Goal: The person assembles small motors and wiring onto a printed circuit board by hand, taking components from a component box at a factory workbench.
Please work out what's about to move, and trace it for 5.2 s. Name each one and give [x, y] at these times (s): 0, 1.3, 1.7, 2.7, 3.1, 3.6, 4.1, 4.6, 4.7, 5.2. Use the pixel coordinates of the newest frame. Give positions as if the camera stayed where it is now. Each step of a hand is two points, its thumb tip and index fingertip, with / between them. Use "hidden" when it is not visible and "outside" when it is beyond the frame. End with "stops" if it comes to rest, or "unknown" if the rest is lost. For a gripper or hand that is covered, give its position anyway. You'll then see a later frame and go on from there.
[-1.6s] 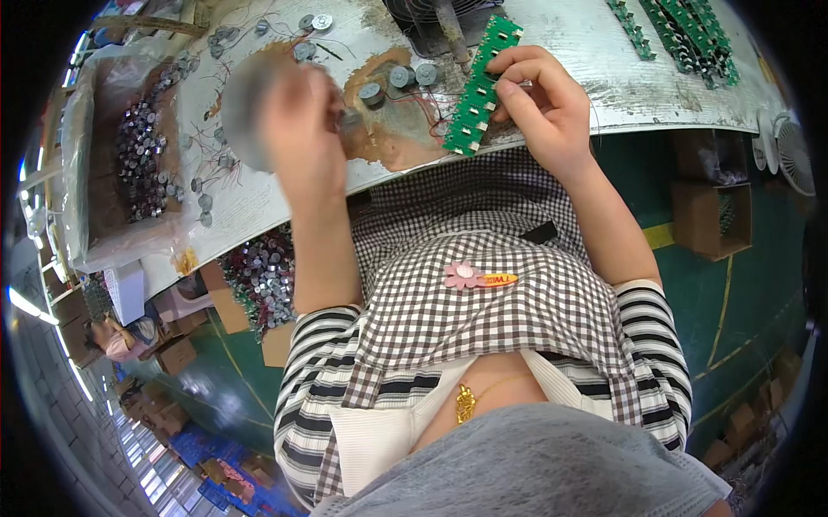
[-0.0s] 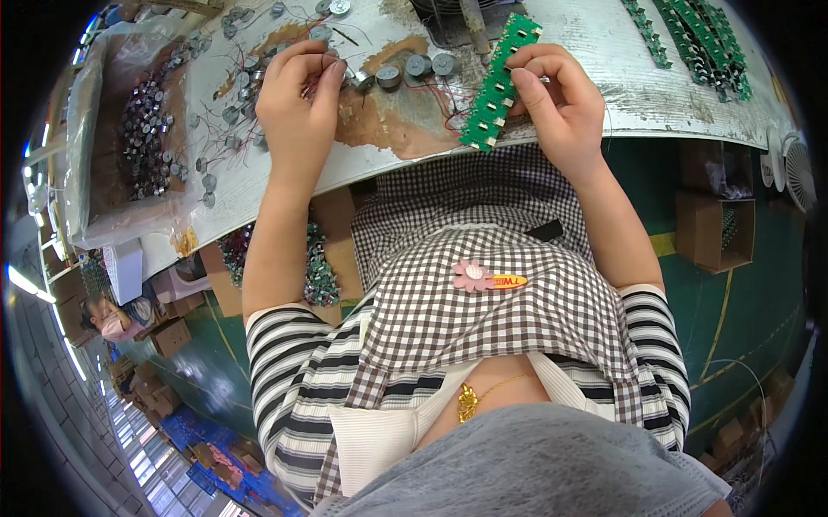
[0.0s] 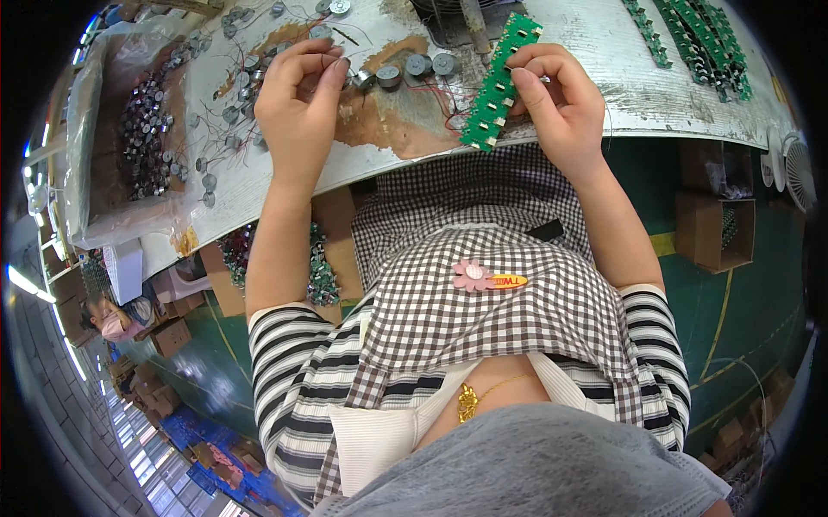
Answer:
green circuit board strip: [499, 83] [498, 82] [499, 81] [496, 85] [499, 84] [508, 96] [489, 95] [497, 92] [494, 95] [495, 99]
small silver motor with wires: [364, 79] [391, 72] hidden hidden hidden hidden hidden hidden hidden hidden
small silver motor with wires: hidden hidden hidden hidden hidden hidden hidden [394, 152] [413, 155] hidden
left hand: [338, 61]/[334, 54] [470, 77]/[469, 83] [471, 67]/[469, 80] [472, 74]/[469, 83] [476, 75]/[470, 84] [443, 52]/[437, 41] outside [424, 88]/[424, 85] [448, 97]/[448, 96] [474, 90]/[467, 84]
right hand: [517, 75]/[522, 79] [514, 94]/[518, 90] [505, 87]/[511, 80] [509, 90]/[510, 85] [504, 93]/[508, 85] [532, 76]/[535, 72] [528, 67]/[528, 65] [516, 81]/[525, 84] [518, 85]/[526, 88] [512, 96]/[520, 90]

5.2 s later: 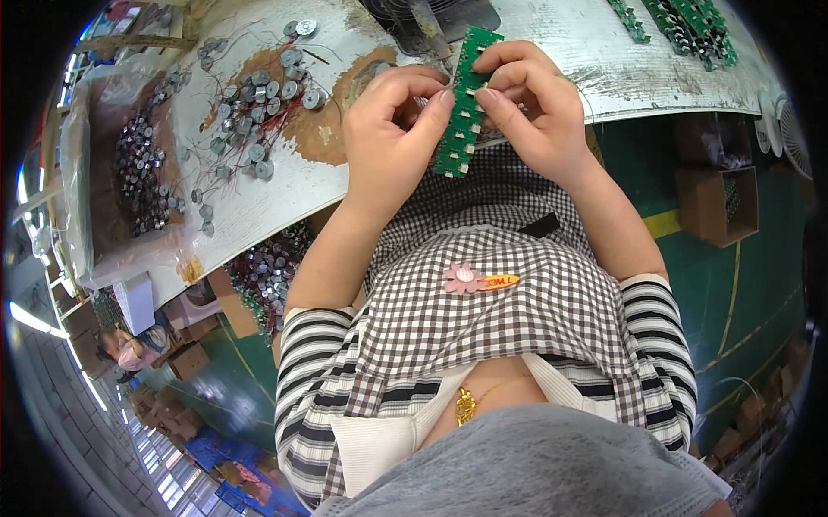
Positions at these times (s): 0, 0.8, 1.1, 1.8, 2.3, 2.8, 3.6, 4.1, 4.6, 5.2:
green circuit board strip: [466, 102] [466, 94] [469, 105] [469, 109] [472, 116] [471, 116] [464, 115] [465, 115] [461, 123] [463, 129]
left hand: [444, 96]/[437, 91] [445, 88]/[441, 85] [448, 96]/[444, 93] [449, 90]/[443, 93] [449, 90]/[440, 77] [242, 18]/[248, 13] [310, 56]/[291, 48] [204, 39]/[200, 38] [396, 94]/[399, 89] [440, 88]/[437, 94]
right hand: [483, 97]/[491, 89] [473, 87]/[475, 78] [479, 98]/[490, 91] [478, 94]/[480, 86] [493, 76]/[501, 71] [494, 68]/[499, 69] [482, 75]/[487, 76] [500, 79]/[497, 80] [483, 91]/[486, 87] [480, 97]/[480, 92]

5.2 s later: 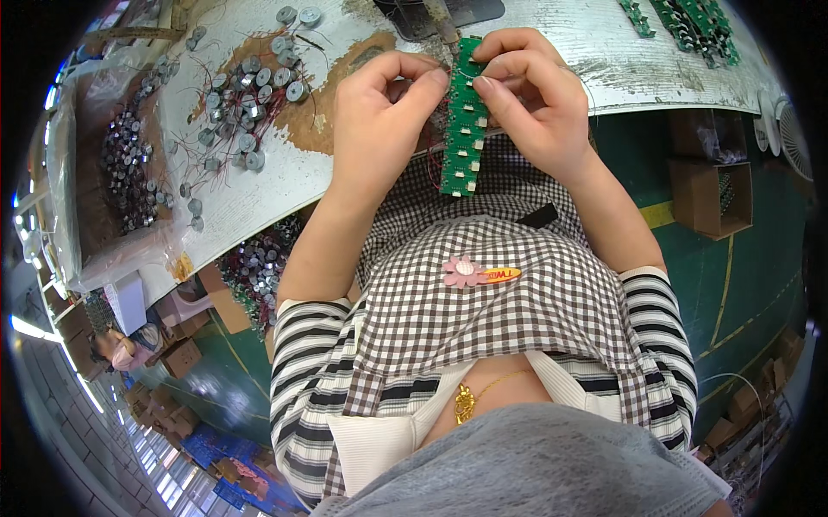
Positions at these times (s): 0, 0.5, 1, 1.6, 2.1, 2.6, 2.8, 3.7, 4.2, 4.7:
left hand: [442, 74]/[439, 80] [445, 63]/[443, 69] [452, 80]/[450, 82] [453, 80]/[451, 84] [385, 42]/[360, 28] [252, 64]/[247, 65] [213, 65]/[210, 61] [421, 79]/[421, 75] [445, 70]/[442, 72] [443, 60]/[439, 66]
right hand: [484, 84]/[485, 79] [480, 73]/[480, 66] [486, 82]/[489, 74] [480, 75]/[485, 70] [495, 64]/[501, 61] [498, 56]/[506, 62] [493, 59]/[504, 64] [480, 77]/[491, 74] [483, 80]/[492, 74] [477, 71]/[485, 68]

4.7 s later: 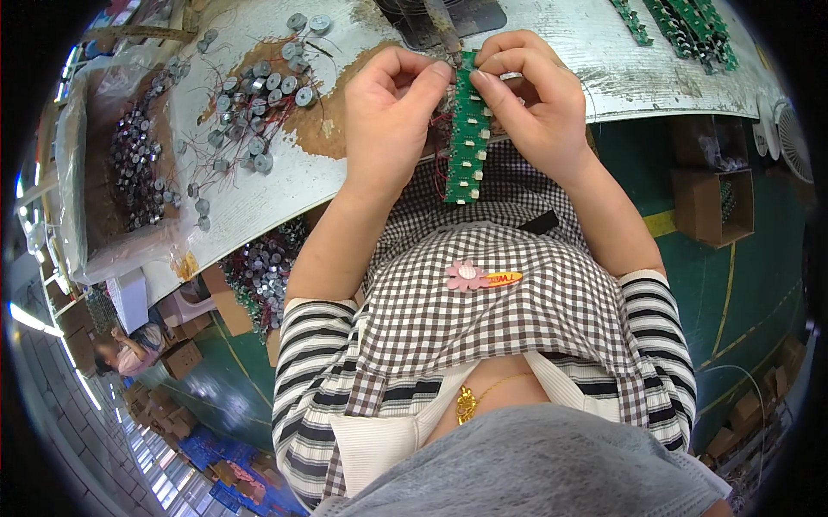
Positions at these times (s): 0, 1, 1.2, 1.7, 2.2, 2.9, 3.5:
green circuit board strip: [468, 128] [467, 132] [472, 136] [470, 135] [470, 138] [470, 143] [396, 110]
left hand: [446, 69]/[442, 74] [452, 75]/[448, 75] [455, 80]/[451, 82] [456, 81]/[452, 78] [452, 76]/[449, 82] [415, 78]/[394, 54] [349, 135]/[346, 112]
right hand: [479, 79]/[486, 76] [480, 79]/[488, 75] [483, 85]/[491, 81] [483, 83]/[491, 79] [480, 83]/[489, 77] [479, 92]/[487, 86] [505, 93]/[508, 74]

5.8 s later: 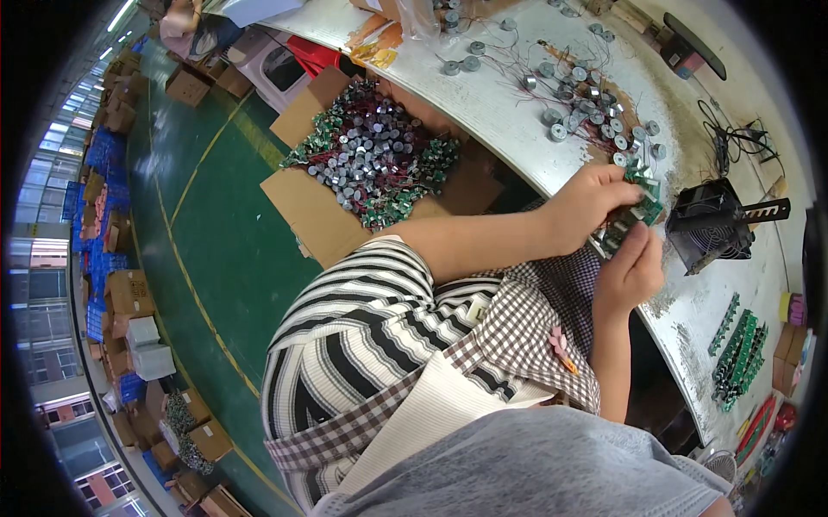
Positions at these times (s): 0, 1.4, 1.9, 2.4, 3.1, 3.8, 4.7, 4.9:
green circuit board strip: [724, 324] [724, 324] [723, 321] [674, 311] [679, 302] [660, 297] [692, 303] [700, 300]
left hand: [635, 194]/[640, 199] [359, 101]/[360, 95] [606, 283]/[609, 287] [661, 316]/[653, 325] [660, 348]/[658, 327] [670, 268]/[666, 257] [670, 235]/[665, 236] [668, 278]/[661, 278]
right hand: [641, 224]/[630, 222] [660, 277]/[672, 280] [712, 336]/[716, 339] [664, 339]/[667, 347] [650, 323]/[661, 321] [658, 317]/[661, 312] [684, 316]/[684, 314] [681, 308]/[686, 312]

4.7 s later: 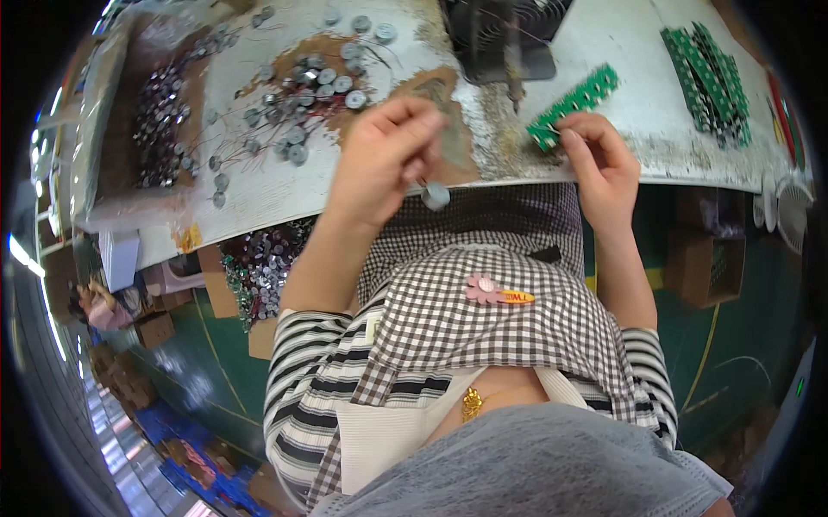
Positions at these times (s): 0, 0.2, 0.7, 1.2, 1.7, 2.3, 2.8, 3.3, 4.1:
green circuit board strip: [572, 106] [582, 98] [571, 101] [567, 93] [569, 101] [561, 99] [566, 96] [543, 109] [550, 107]
small silver motor with wires: [436, 196] [469, 192] [468, 193] [473, 188] [474, 194] [468, 178] [444, 135] [419, 95] [419, 95]
left hand: [428, 108]/[432, 112] [487, 136]/[488, 139] [497, 124]/[499, 122] [501, 109]/[500, 112] [504, 124]/[504, 122] [503, 118]/[501, 114] [509, 127]/[502, 124] outside [434, 135]/[437, 134]
right hand: [567, 135]/[567, 132] [553, 134]/[561, 132] [545, 139]/[555, 140] [543, 129]/[554, 127] [542, 140]/[553, 138] [541, 131]/[550, 131] [541, 136]/[553, 136] [551, 127]/[553, 131] [553, 135]/[558, 138]

